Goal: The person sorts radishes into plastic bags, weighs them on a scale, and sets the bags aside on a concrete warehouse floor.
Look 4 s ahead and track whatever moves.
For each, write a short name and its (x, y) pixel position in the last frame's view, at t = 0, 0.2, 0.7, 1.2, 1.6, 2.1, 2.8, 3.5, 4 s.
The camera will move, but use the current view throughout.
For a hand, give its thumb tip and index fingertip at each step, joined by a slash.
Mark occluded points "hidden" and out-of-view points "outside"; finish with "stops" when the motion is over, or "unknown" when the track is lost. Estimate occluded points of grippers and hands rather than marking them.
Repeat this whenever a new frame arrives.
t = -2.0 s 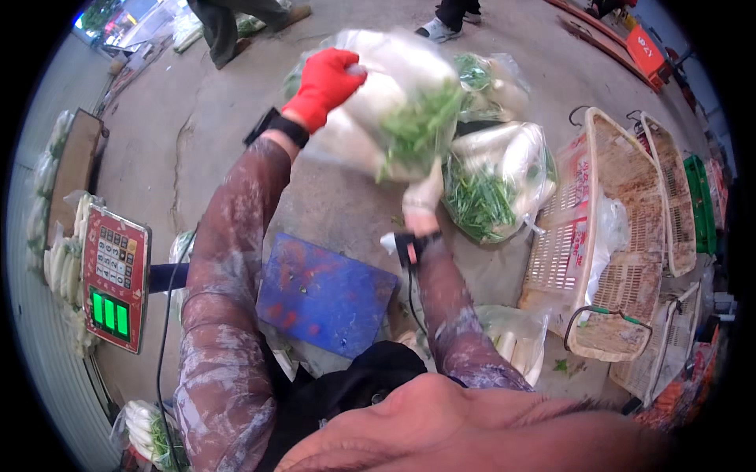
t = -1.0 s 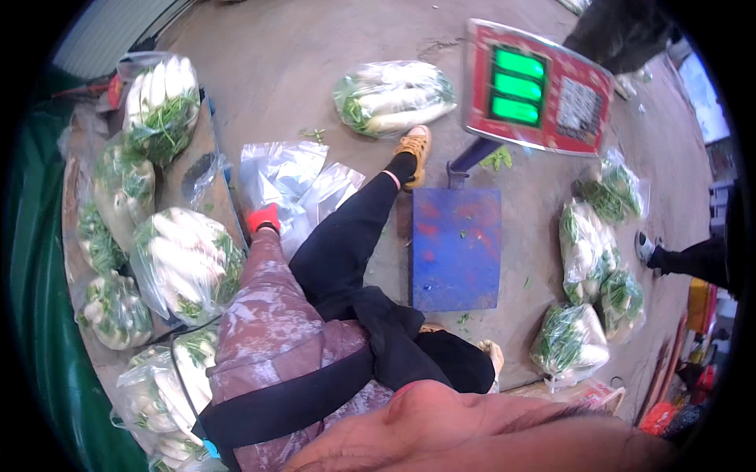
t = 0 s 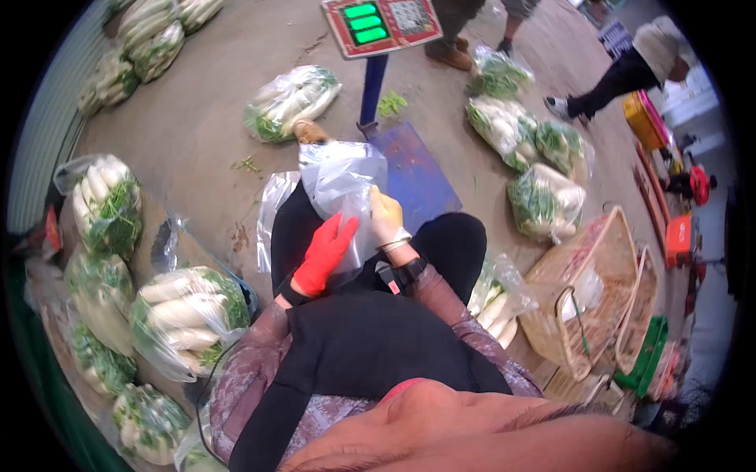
clear plastic bag: (343, 189) (368, 214) (386, 210) (362, 197) (327, 188) (342, 191) (390, 191) (503, 106) (477, 121)
large open bag of white radishes: (496, 301) (496, 301) (496, 301) (496, 301) (453, 302) (446, 302) (471, 304) (518, 313) (518, 313)
white radish with leaves: hidden hidden hidden hidden hidden hidden hidden (465, 235) (427, 192)
left hand: (354, 223)/(354, 220) (349, 212)/(348, 212) (217, 201)/(209, 208) (323, 143)/(325, 125) (293, 163)/(280, 161) (326, 161)/(315, 155) (380, 140)/(383, 123) (553, 55)/(542, 37) (356, 96)/(375, 72)
right hand: (373, 187)/(369, 204) (403, 183)/(397, 203) (510, 188)/(501, 209) (487, 238)/(480, 235) (493, 307)/(504, 307) (499, 312)/(510, 315) (504, 336)/(516, 333) (485, 206)/(499, 176) (444, 159)/(454, 147)

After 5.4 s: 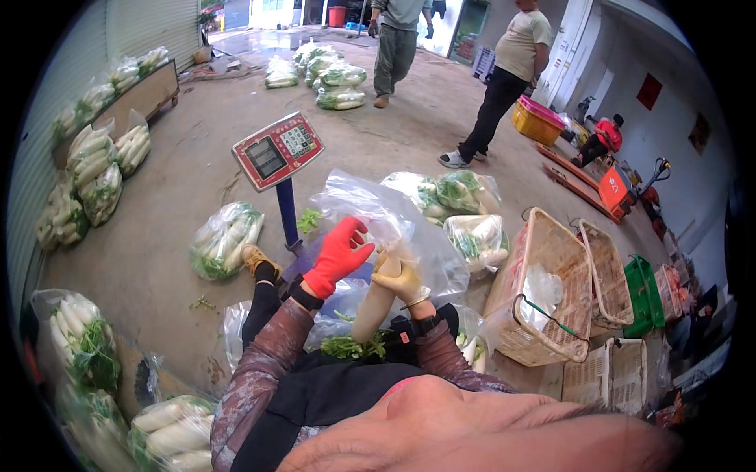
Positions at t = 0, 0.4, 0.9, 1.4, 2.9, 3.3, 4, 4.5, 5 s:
clear plastic bag: (396, 230) (379, 237) (367, 219) (346, 194) (348, 259) (324, 258) (385, 268) (373, 270) (328, 260)
white radish with leaves: (376, 301) (373, 305) (374, 311) (358, 309) (358, 292) (374, 286) (382, 285) (390, 284) (365, 295)
left hand: (372, 247)/(369, 228) (375, 254)/(381, 243) (341, 192)/(356, 180) (349, 164)/(386, 173) (332, 214)/(316, 197) (311, 299)/(315, 292) (387, 308)/(391, 292) (308, 286)/(315, 286) (342, 253)/(349, 248)
right hand: (373, 276)/(377, 262) (367, 286)/(372, 274) (365, 294)/(368, 275) (341, 291)/(345, 270) (376, 260)/(372, 262) (396, 252)/(392, 250) (405, 262)/(409, 251) (413, 260)/(416, 254) (377, 269)/(374, 270)

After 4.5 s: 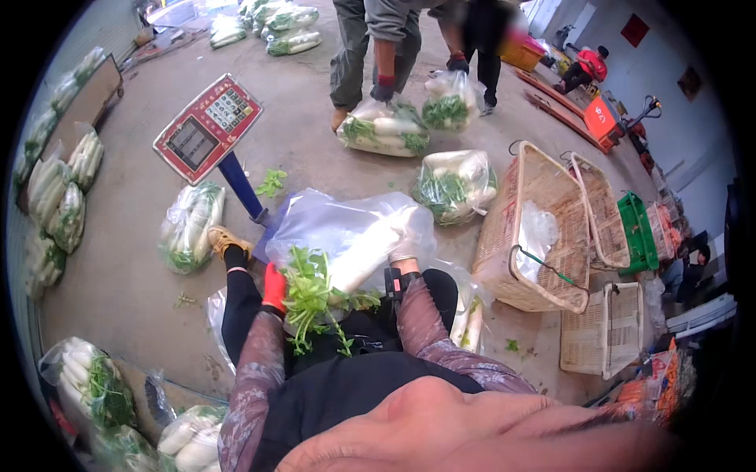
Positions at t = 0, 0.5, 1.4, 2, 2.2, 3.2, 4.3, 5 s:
clear plastic bag: (348, 234) (294, 238) (314, 237) (309, 235) (327, 249) (291, 222) (278, 223) (283, 231)
clear plastic bag: (348, 299) (348, 299) (348, 299) (348, 299) (348, 299) (348, 299) (341, 274) (341, 207)
white radish with leaves: (369, 250) (340, 251) (343, 214) (328, 218) (338, 211) (311, 206) (290, 195) (290, 195)
left hand: (282, 261)/(290, 257) (302, 241)/(309, 231) (270, 300)/(270, 290) (283, 318)/(279, 309) (300, 343)/(297, 339) (218, 208)/(222, 223) (190, 207)/(198, 196) (204, 210)/(211, 198)
right hand: (392, 220)/(394, 212) (353, 231)/(350, 232) (361, 209)/(357, 206) (377, 211)/(372, 213) (390, 211)/(383, 213) (356, 214)/(357, 214) (379, 254)/(386, 252) (342, 271)/(338, 264)

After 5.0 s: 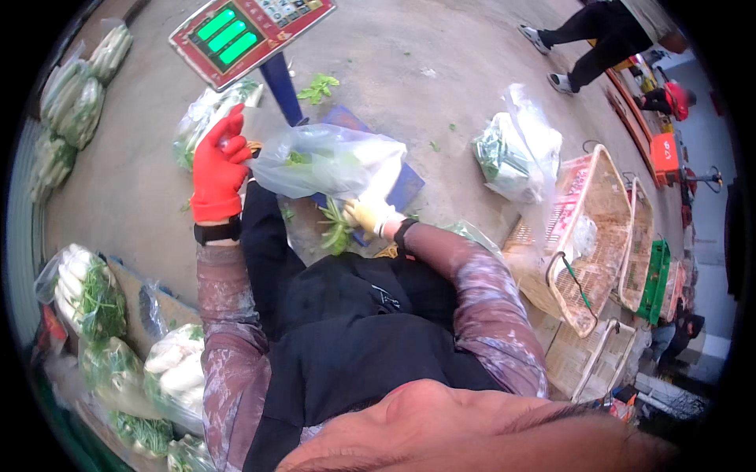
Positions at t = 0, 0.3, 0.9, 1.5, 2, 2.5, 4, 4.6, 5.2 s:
clear plastic bag: (325, 162) (309, 166) (311, 154) (350, 177) (326, 173) (321, 160) (393, 187) (386, 188) (376, 182)
large open bag of white radishes: (472, 238) (472, 238) hidden hidden hidden hidden (431, 274) stops
white radish with leaves: (380, 183) (383, 184) (421, 145) (456, 143) (445, 111) (365, 138) hidden hidden hidden
left hand: (227, 125)/(240, 108) (228, 145)/(243, 125) (260, 169)/(265, 143) (291, 160)/(302, 138) (274, 150)/(291, 127) (240, 183)/(270, 142) (269, 155)/(271, 135) (280, 141)/(286, 131) (274, 150)/(282, 140)
right hand: (377, 210)/(374, 200) (350, 222)/(351, 215) (459, 129)/(445, 113) (480, 108)/(473, 95) (439, 58)/(430, 58) (341, 131)/(343, 128) (474, 284)/(485, 285) (473, 285)/(478, 285) (447, 283)/(453, 282)

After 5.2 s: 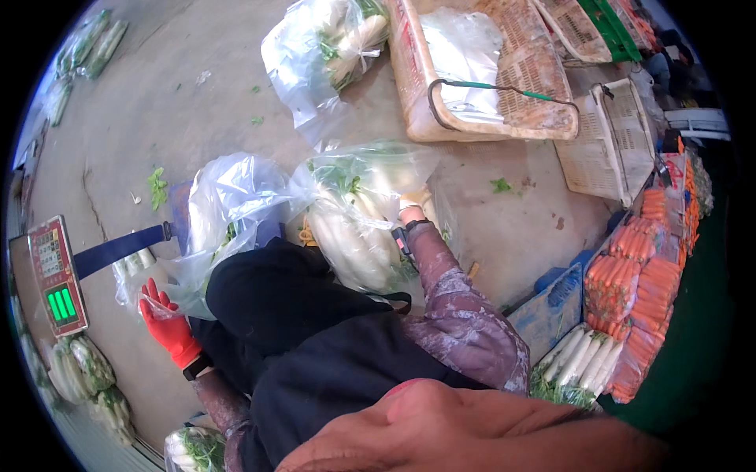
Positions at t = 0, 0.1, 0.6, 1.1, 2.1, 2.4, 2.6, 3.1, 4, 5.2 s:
clear plastic bag: (224, 222) (224, 223) (228, 220) (214, 244) (158, 318) (156, 338) (159, 339) (148, 322) (152, 289) (204, 246)
pair of white radishes with leaves: hidden hidden (404, 211) (480, 249) (106, 186) (164, 234) (166, 241) (169, 244) (191, 233) (191, 233)
left hand: (142, 301)/(144, 284) (142, 300)/(145, 283) (138, 293)/(139, 275) (138, 303)/(141, 278) (172, 394)/(158, 355) (148, 390)/(134, 353) (150, 383)/(138, 342) (136, 375)/(123, 336) (122, 377)/(113, 333) (116, 356)/(114, 313)
right hand: (388, 210)/(396, 201) (385, 209)/(393, 201) (387, 225)/(397, 208) (489, 275)/(507, 247) (67, 118)/(75, 101) (149, 202)/(137, 165) (155, 242)/(146, 194) (169, 242)/(156, 226) (162, 140)/(165, 136) (397, 214)/(402, 213)

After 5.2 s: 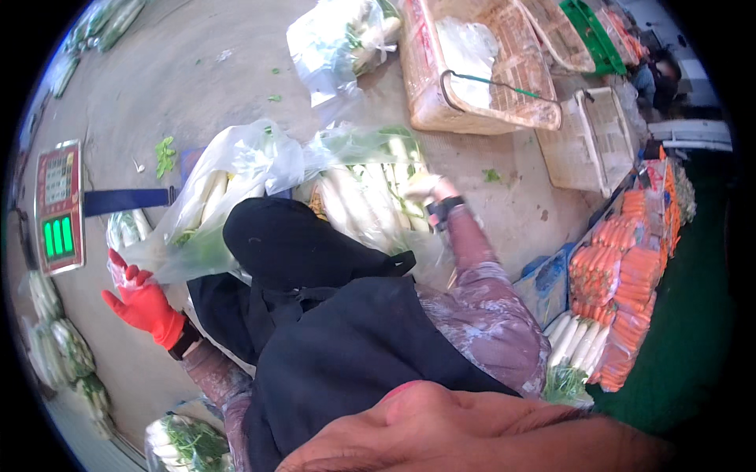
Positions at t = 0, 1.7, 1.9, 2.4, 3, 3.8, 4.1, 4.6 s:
clear plastic bag: (227, 189) (171, 254) (171, 227) (215, 191) (217, 195) stops
large open bag of white radishes: (369, 189) (369, 189) (369, 189) (369, 189) (373, 182) (387, 190) (381, 174) (381, 174)
pair of white radishes with leaves: (408, 195) (214, 194) (219, 198) (212, 191) stops
left hand: (110, 297)/(116, 250) (143, 321)/(140, 273) (124, 309)/(124, 260) (119, 306)/(117, 268) (128, 298)/(129, 264) (130, 304)/(130, 273) (130, 289)/(130, 258) (135, 290)/(136, 259)
right hand: (402, 186)/(405, 186) (212, 182)/(196, 159) (224, 207)/(219, 205) (434, 136)/(427, 135) (380, 182)/(382, 185) (347, 198)/(355, 188) (350, 160)/(363, 150) (342, 183)/(350, 169)

